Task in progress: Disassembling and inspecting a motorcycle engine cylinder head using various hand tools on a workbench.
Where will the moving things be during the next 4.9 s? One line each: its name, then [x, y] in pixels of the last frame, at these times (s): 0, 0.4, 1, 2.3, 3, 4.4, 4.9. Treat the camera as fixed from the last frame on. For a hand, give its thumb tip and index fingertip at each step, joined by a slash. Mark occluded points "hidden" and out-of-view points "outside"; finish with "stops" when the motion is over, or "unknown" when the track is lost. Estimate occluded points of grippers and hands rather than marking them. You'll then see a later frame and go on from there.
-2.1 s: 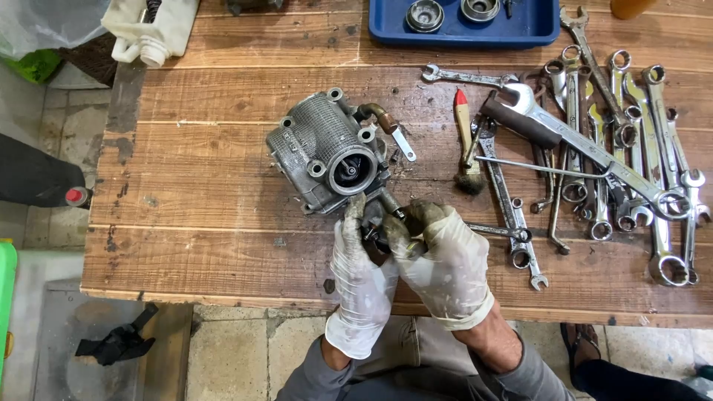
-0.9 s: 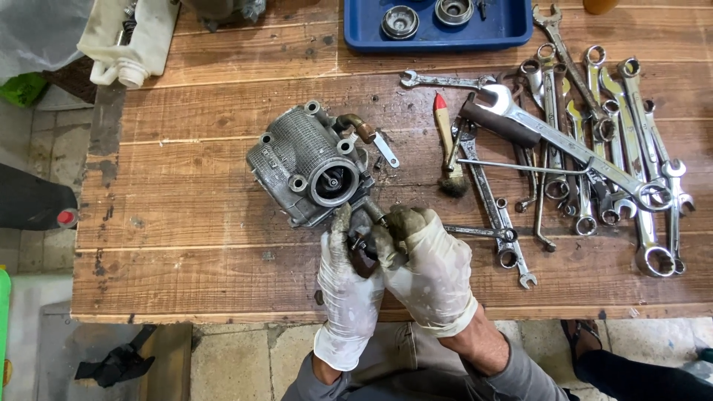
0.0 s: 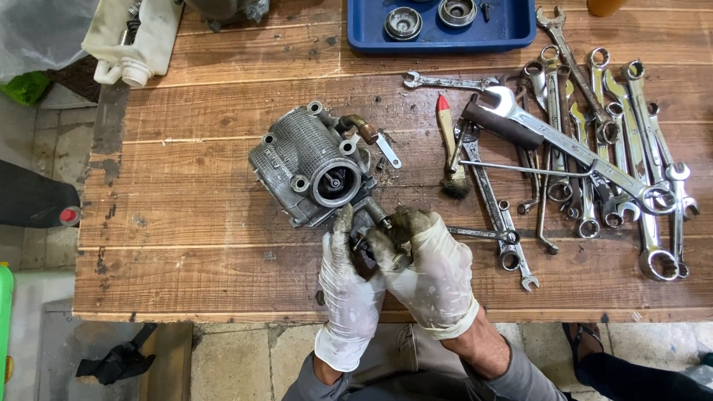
long steel bolt: [387, 223] [386, 223] [384, 222] [383, 220] [385, 226] [386, 224] [397, 237]
left hand: [388, 259]/[337, 231] [387, 251]/[342, 218] [391, 253]/[342, 213] [386, 259]/[339, 228] [389, 256]/[338, 227] [392, 249]/[343, 214] [397, 253]/[341, 213]
right hand: [379, 238]/[406, 220] [379, 236]/[396, 222] [387, 236]/[393, 233] [388, 233]/[391, 233] [385, 235]/[395, 224] [391, 233]/[396, 232] [408, 258]/[416, 242]

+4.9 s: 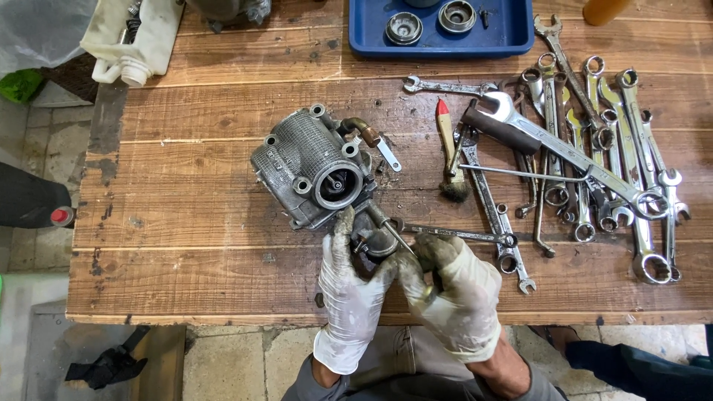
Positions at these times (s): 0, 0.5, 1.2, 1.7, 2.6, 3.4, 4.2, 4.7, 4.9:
grey cylinder head with black intake pipe: [319, 173] [320, 172] [318, 174] [315, 175] [316, 174] [328, 167] [286, 189] [299, 185] [302, 187]
long steel bolt: [400, 238] [417, 148] [439, 34] stops
small combination wrench: hidden hidden hidden hidden [410, 257] [425, 185] [309, 144] [362, 142] [382, 209]
left hand: [399, 254]/[344, 214] [398, 254]/[341, 215] [396, 254]/[337, 230] [326, 262]/[312, 241] [327, 203]/[303, 110] [320, 156]/[289, 111] [257, 225]/[154, 99] [323, 213]/[302, 130] [334, 209]/[294, 126]
right hand: [411, 259]/[419, 243] [480, 169]/[492, 176] [449, 47]/[465, 26] [427, 246]/[418, 212] [389, 275]/[407, 230] [392, 229]/[409, 184] [357, 191]/[347, 171] [354, 227]/[310, 107] [396, 221]/[369, 188]

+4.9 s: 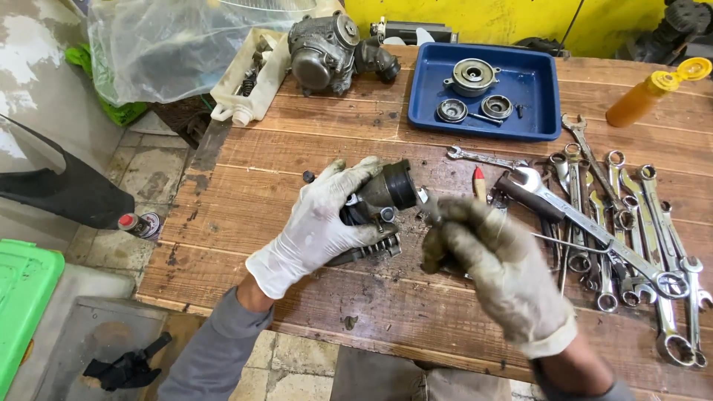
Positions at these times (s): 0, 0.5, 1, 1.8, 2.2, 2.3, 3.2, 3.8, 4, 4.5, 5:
small combination wrench: [439, 226] [407, 263] [414, 242] [399, 257] [421, 235] [421, 236] [397, 226] [430, 222] [423, 249] [399, 258] [397, 249]
left hand: [392, 231]/[375, 165] [395, 222]/[367, 164] [393, 224]/[364, 165] [395, 218]/[366, 165] [395, 219]/[362, 163] [395, 220]/[363, 163] [389, 216]/[365, 165] [396, 220]/[361, 164] [392, 217]/[360, 164] [397, 213]/[360, 163] [391, 216]/[361, 163]
right hand: [449, 235]/[430, 212] [401, 243]/[396, 251] [404, 234]/[400, 242] [389, 237]/[383, 248] [413, 232]/[399, 235] [422, 232]/[402, 232] [393, 216]/[396, 199] [417, 237]/[423, 203] [420, 245]/[416, 239] [391, 237]/[387, 252] [391, 234]/[389, 240]

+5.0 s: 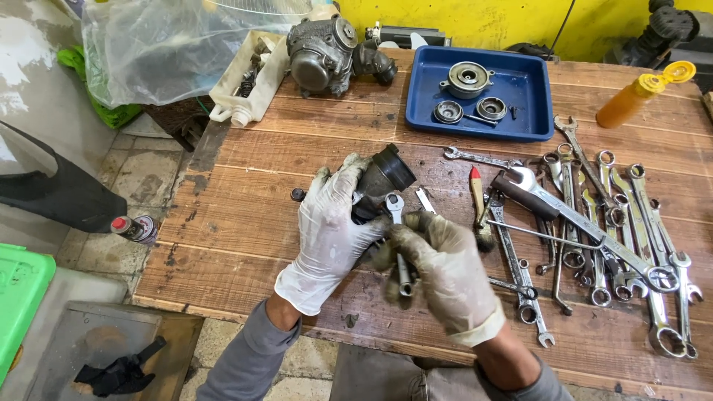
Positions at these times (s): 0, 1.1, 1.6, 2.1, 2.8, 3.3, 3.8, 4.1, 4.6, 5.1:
small combination wrench: [400, 246] [450, 221] [395, 253] [393, 247] [416, 258] [391, 250] [390, 247] [433, 223] [428, 218] [429, 213]
left hand: [393, 215]/[363, 162] [404, 212]/[368, 145] [399, 210]/[369, 146] [396, 210]/[368, 146] [402, 210]/[370, 146] [394, 209]/[369, 149] [400, 218]/[369, 148] [405, 212]/[370, 145] [391, 216]/[397, 184] [396, 202]/[386, 195]
right hand: [394, 231]/[392, 237] [474, 210]/[472, 206] [391, 240]/[377, 235] [390, 233]/[382, 235] [414, 237]/[414, 243] [389, 233]/[392, 242] [384, 231]/[382, 236] [416, 219]/[425, 235] [428, 215]/[421, 212] [404, 218]/[404, 201]

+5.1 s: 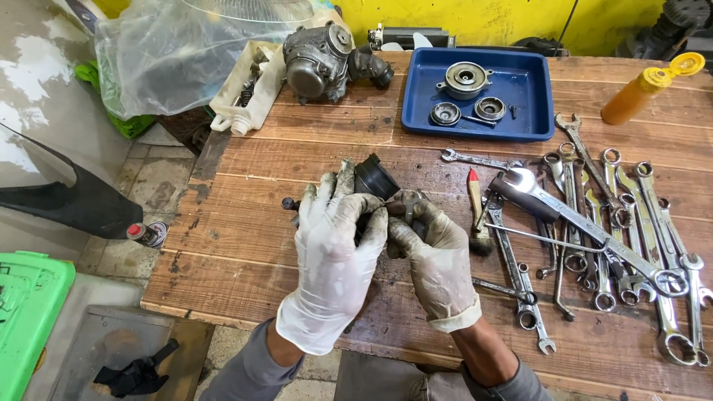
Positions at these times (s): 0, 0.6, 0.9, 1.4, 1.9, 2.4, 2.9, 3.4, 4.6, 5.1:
left hand: [379, 209]/[368, 202] [379, 216]/[375, 202] [387, 205]/[366, 199] [385, 205]/[371, 195] [374, 202]/[371, 193] [388, 210]/[369, 199] [381, 210]/[365, 199] [372, 207]/[366, 197] [372, 201]/[375, 200] [382, 202]/[386, 197]

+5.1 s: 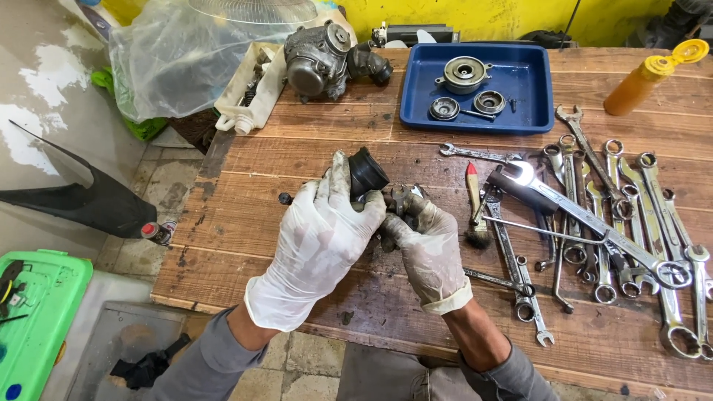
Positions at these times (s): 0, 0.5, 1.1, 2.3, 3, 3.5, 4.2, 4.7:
grey cylinder head with black intake pipe: [356, 205] [358, 206] [356, 207] [337, 221] stops
small combination wrench: [409, 214] [409, 214] [408, 215] [376, 239] [376, 238] [391, 230] [387, 231] [382, 237]
left hand: [369, 192]/[372, 187] [362, 194]/[366, 189] [364, 192]/[362, 192] [350, 180]/[355, 146] [343, 180]/[351, 148] stops
right hand: [373, 210]/[376, 204] [372, 215]/[377, 198] [375, 215]/[380, 197] [376, 220]/[382, 207] [387, 243]/[386, 203] [380, 243]/[387, 206] [379, 240]/[381, 212] [372, 233]/[381, 209]

